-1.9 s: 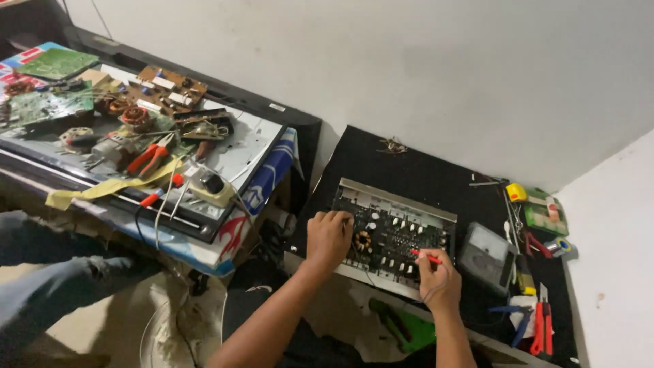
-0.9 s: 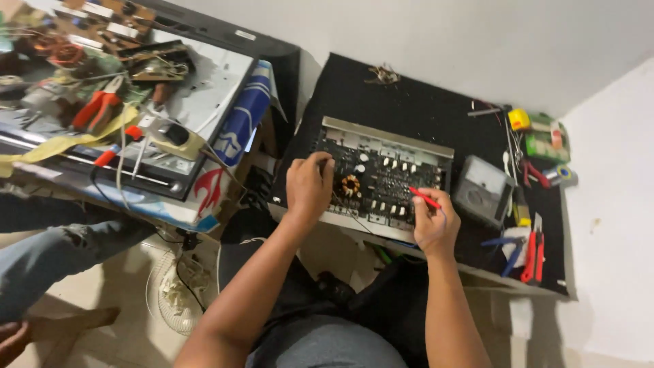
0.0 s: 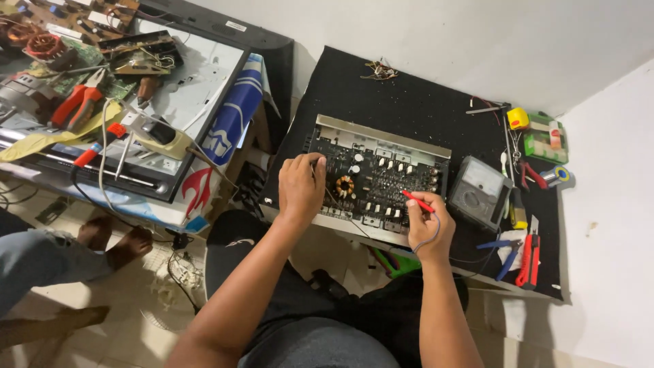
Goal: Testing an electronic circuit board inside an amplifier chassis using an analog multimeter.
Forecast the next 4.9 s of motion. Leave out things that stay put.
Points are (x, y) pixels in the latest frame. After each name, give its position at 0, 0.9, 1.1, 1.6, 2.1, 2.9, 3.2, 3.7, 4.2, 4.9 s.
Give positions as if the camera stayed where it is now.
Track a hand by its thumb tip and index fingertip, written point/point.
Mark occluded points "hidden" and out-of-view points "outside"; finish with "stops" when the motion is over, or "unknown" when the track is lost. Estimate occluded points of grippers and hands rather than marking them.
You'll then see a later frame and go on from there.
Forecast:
black multimeter probe: (314, 167) hidden hidden hidden hidden hidden (327, 177) stops
left hand: (323, 160)/(319, 159) (325, 165)/(325, 161) (324, 164)/(325, 159) (325, 164)/(325, 161) (326, 164)/(327, 161) (330, 167)/(332, 165) (335, 177)/(335, 168) (335, 171)/(333, 169) stops

